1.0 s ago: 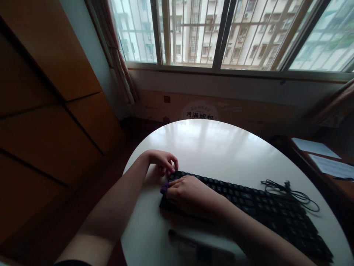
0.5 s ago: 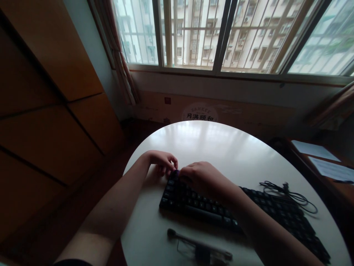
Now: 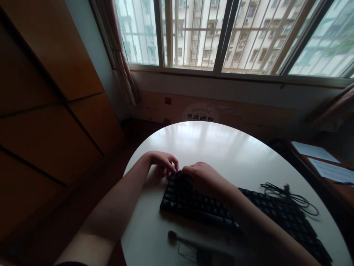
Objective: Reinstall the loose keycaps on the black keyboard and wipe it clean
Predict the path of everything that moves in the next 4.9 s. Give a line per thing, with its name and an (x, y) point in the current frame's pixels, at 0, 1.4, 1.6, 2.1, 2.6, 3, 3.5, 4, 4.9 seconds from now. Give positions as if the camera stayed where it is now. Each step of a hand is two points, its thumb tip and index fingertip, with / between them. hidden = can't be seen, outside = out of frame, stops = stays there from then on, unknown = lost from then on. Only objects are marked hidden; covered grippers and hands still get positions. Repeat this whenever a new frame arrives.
purple cleaning cloth: (180, 178) (185, 173) (186, 175) (189, 174) (190, 176) (192, 177) (196, 180) (195, 175) (204, 176)
left hand: (176, 174)/(176, 173) (179, 172)/(176, 172) (178, 173)/(176, 172) (178, 174)/(176, 172) (178, 174)/(176, 172) (178, 174)/(176, 172) (186, 172)/(181, 170) (187, 176)/(183, 174) (188, 175)/(186, 173)
right hand: (188, 176)/(183, 179) (191, 181)/(184, 180) (193, 183)/(184, 184) (197, 184)/(189, 182) (197, 184)/(187, 182) (201, 183)/(193, 184) (204, 189)/(195, 184) (198, 187)/(192, 176) (206, 179)/(201, 179)

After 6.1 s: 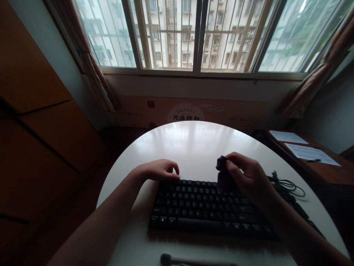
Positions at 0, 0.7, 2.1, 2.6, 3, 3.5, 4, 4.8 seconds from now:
purple cleaning cloth: (224, 176) (238, 216) (207, 199) (202, 201) (201, 199) (200, 199) (214, 192) (208, 195)
left hand: (180, 179)/(178, 178) (188, 178)/(187, 177) (191, 183)/(189, 183) (191, 182)/(190, 183) stops
right hand: (223, 162)/(220, 167) (236, 200)/(241, 199) (204, 185)/(200, 185) (199, 183)/(195, 183) (198, 183)/(195, 185) (199, 184)/(189, 184) (213, 176)/(205, 178) (204, 181)/(200, 177)

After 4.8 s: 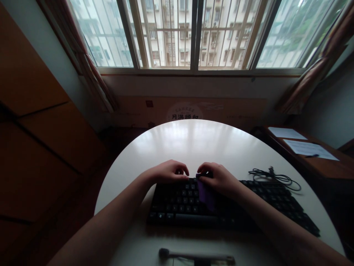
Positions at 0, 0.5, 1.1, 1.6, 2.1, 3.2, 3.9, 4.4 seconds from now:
purple cleaning cloth: (205, 192) (205, 194) (210, 190) (212, 194) (211, 195) (210, 195) (250, 208) (214, 193)
right hand: (201, 178)/(197, 174) (204, 182)/(197, 174) (212, 176)/(210, 175) (209, 181)/(205, 181) (205, 182)/(203, 182) (206, 182)/(204, 183) (241, 193)/(235, 191) (209, 177)/(211, 176)

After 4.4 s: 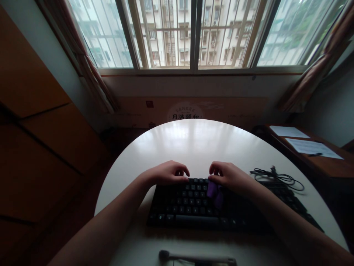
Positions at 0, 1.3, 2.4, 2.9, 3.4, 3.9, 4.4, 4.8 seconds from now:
purple cleaning cloth: (215, 194) (221, 182) (226, 182) (223, 185) (222, 187) (250, 180) (232, 183) (230, 182)
right hand: (210, 177)/(211, 177) (223, 170)/(224, 173) (223, 183)/(223, 182) (218, 180)/(219, 181) (216, 178)/(218, 181) (235, 164)/(239, 166) (226, 182)/(225, 182) (224, 176)/(225, 173)

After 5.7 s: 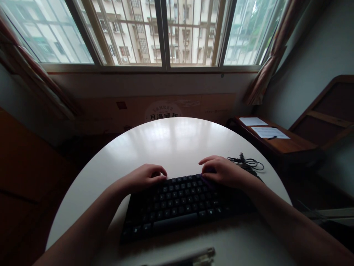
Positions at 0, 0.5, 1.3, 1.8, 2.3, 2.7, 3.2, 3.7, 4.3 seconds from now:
purple cleaning cloth: (209, 178) (212, 175) (214, 175) (214, 175) (214, 174) (214, 176) (221, 176) (230, 183) (231, 184)
right hand: (205, 176)/(203, 179) (207, 175)/(206, 176) (211, 173)/(211, 175) (212, 173)/(212, 176) (212, 173)/(212, 176) (213, 175)/(212, 177) (216, 168)/(216, 171) (222, 171)/(222, 173) (219, 172)/(219, 174)

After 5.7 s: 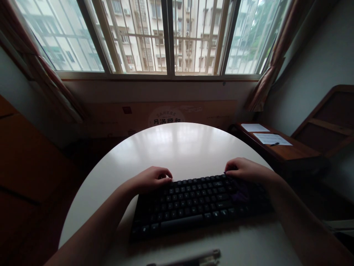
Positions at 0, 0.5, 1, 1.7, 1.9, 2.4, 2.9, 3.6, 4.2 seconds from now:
purple cleaning cloth: (238, 188) (241, 182) (279, 199) (249, 190) (251, 191) (252, 191) (254, 184) (265, 190) (264, 187)
right hand: (227, 174)/(227, 176) (237, 152)/(239, 151) (311, 161)/(280, 168) (233, 173)/(231, 173) (234, 173)/(235, 173) (232, 173)/(236, 173) (232, 157)/(236, 159) (244, 175)/(248, 171) (249, 174)/(247, 169)

